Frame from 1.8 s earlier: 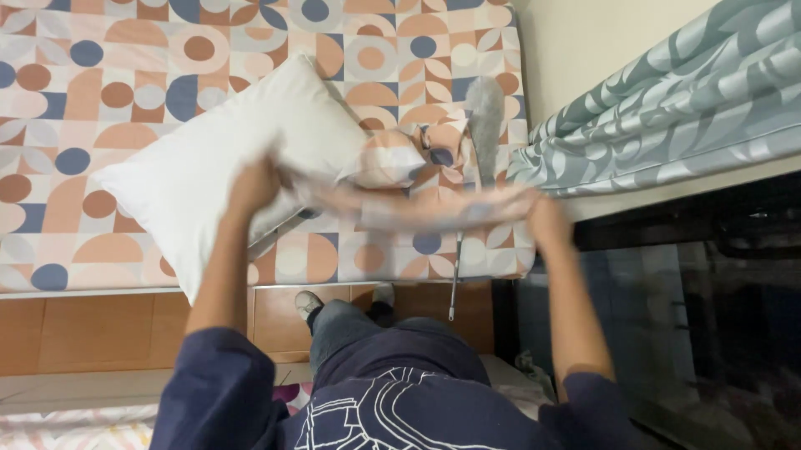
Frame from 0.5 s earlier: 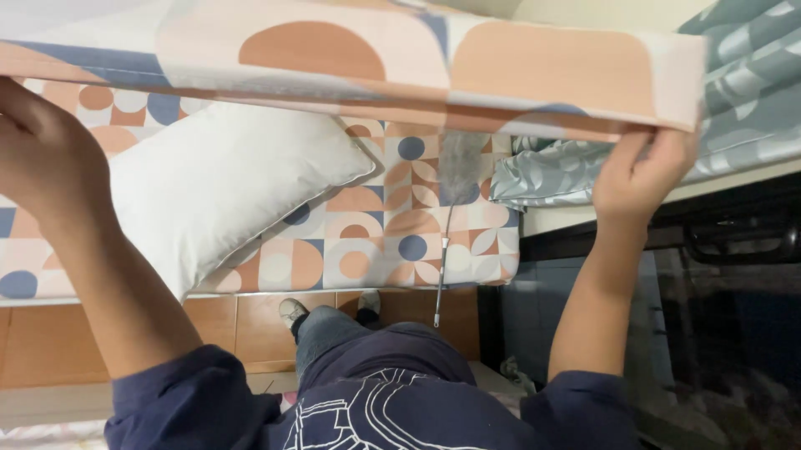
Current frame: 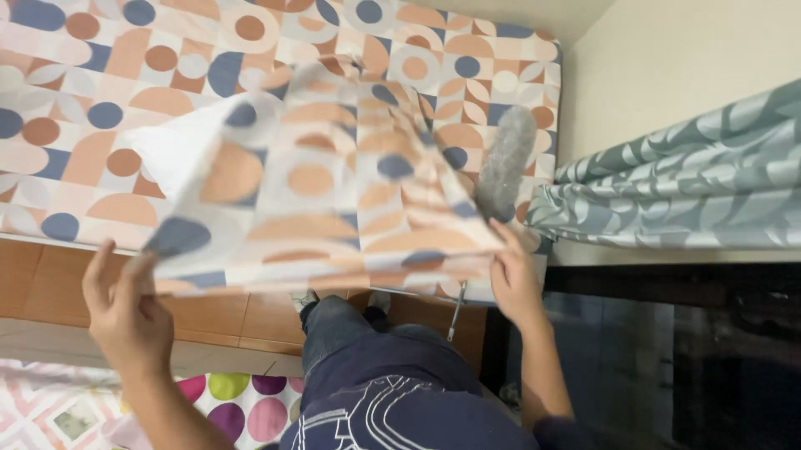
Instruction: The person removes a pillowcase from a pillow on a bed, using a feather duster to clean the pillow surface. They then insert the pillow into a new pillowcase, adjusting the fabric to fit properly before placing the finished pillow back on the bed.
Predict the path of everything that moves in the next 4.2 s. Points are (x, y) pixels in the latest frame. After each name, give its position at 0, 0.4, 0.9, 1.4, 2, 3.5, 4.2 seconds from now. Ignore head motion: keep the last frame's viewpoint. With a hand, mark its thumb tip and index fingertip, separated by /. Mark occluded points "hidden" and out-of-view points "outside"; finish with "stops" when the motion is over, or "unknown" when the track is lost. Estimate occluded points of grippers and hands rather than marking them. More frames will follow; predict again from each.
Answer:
peach and blue geometric pillowcase: (335, 181) (329, 219) (323, 227) (320, 203) (340, 179) (317, 189) (311, 176)
left hand: (123, 286)/(135, 250) (117, 336)/(129, 332) (165, 316)/(150, 281) (169, 183)/(168, 183) (258, 137)/(228, 120) (231, 254)/(216, 246) (232, 238)/(221, 237)
right hand: (499, 257)/(490, 247) (496, 308)/(484, 301) (488, 318)/(487, 315) (489, 247)/(490, 243) (395, 192)/(403, 180) (263, 139)/(277, 140) (265, 105)/(270, 103)

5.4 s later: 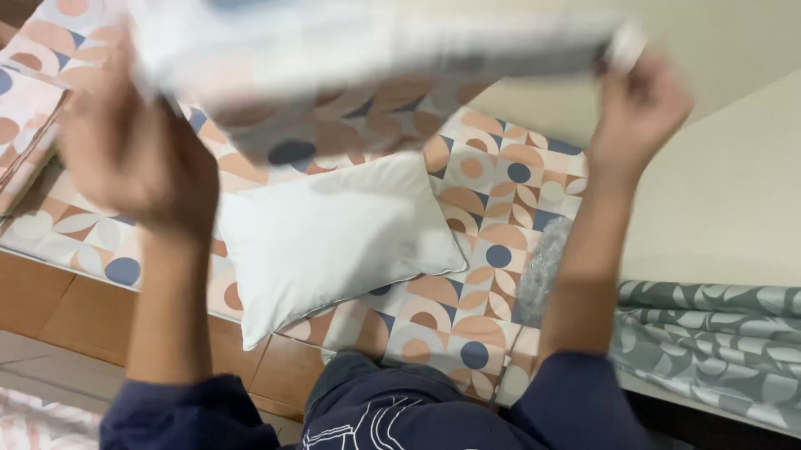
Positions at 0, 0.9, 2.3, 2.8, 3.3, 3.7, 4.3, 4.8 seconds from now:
peach and blue geometric pillowcase: (369, 75) (365, 108) (362, 237) (365, 226) (362, 232) (362, 230) (378, 121) (354, 260)
left hand: (172, 119)/(190, 108) (121, 112)/(132, 107) (281, 213)/(287, 204) (312, 178)/(310, 176) (308, 176)/(298, 170) (303, 188)/(301, 193) (243, 104)/(246, 115) (275, 344)/(285, 348)
right hand: (589, 80)/(599, 80) (545, 76)/(546, 74) (449, 202)/(445, 204) (434, 177)/(433, 173) (422, 175)/(421, 171) (415, 186)/(415, 191) (520, 113)/(522, 105) (457, 314)/(450, 308)

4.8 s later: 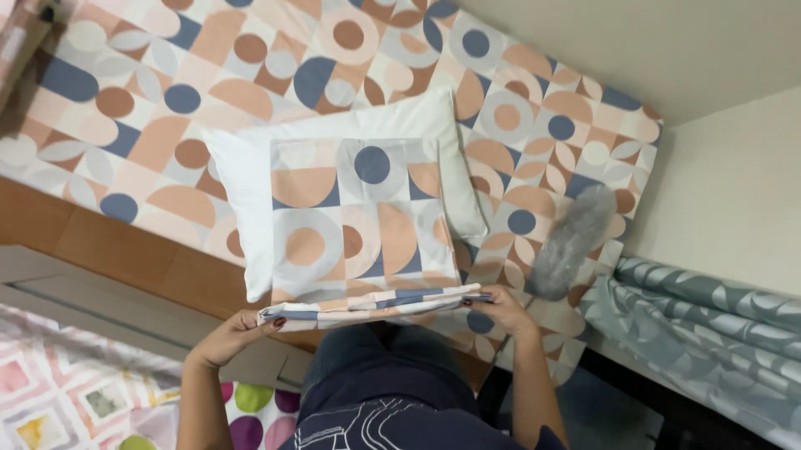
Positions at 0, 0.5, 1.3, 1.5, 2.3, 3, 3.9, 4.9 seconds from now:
peach and blue geometric pillowcase: (363, 238) (374, 226) (368, 189) (370, 197) (375, 180) (374, 194) (346, 309) (129, 413)
left hand: (273, 327)/(283, 329) (277, 216)/(286, 225) (286, 174)/(287, 173) (293, 187)/(287, 191) (327, 181)/(305, 157) (300, 208)/(286, 196) (309, 352)/(309, 346) outside
right hand: (471, 305)/(465, 297) (474, 217)/(471, 213) (449, 177)/(450, 177) (448, 187)/(453, 187) (444, 186)/(453, 180) (445, 204)/(458, 198) (375, 291)/(358, 276) (236, 357)/(233, 338)

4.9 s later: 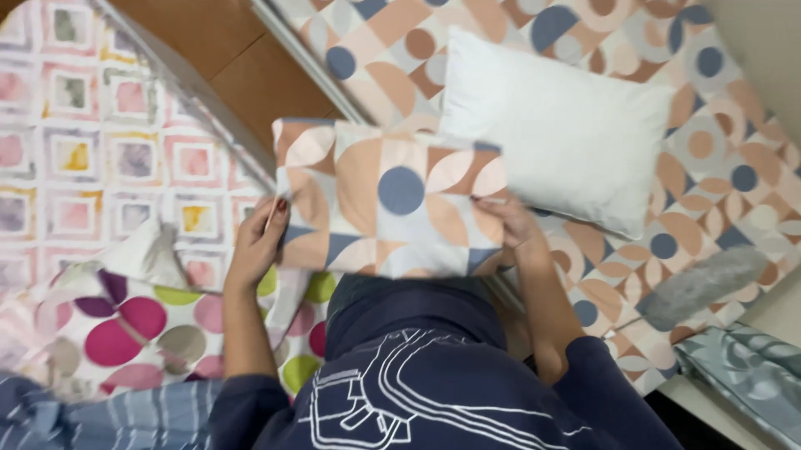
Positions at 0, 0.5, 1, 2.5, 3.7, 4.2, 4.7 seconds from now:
peach and blue geometric pillowcase: (390, 200) (330, 160) (284, 1) outside outside outside outside
left hand: (283, 207)/(291, 203) (210, 172)/(243, 168) (184, 12)/(197, 6) outside outside outside outside
right hand: (483, 201)/(477, 185) (408, 135)/(401, 116) outside outside outside outside outside

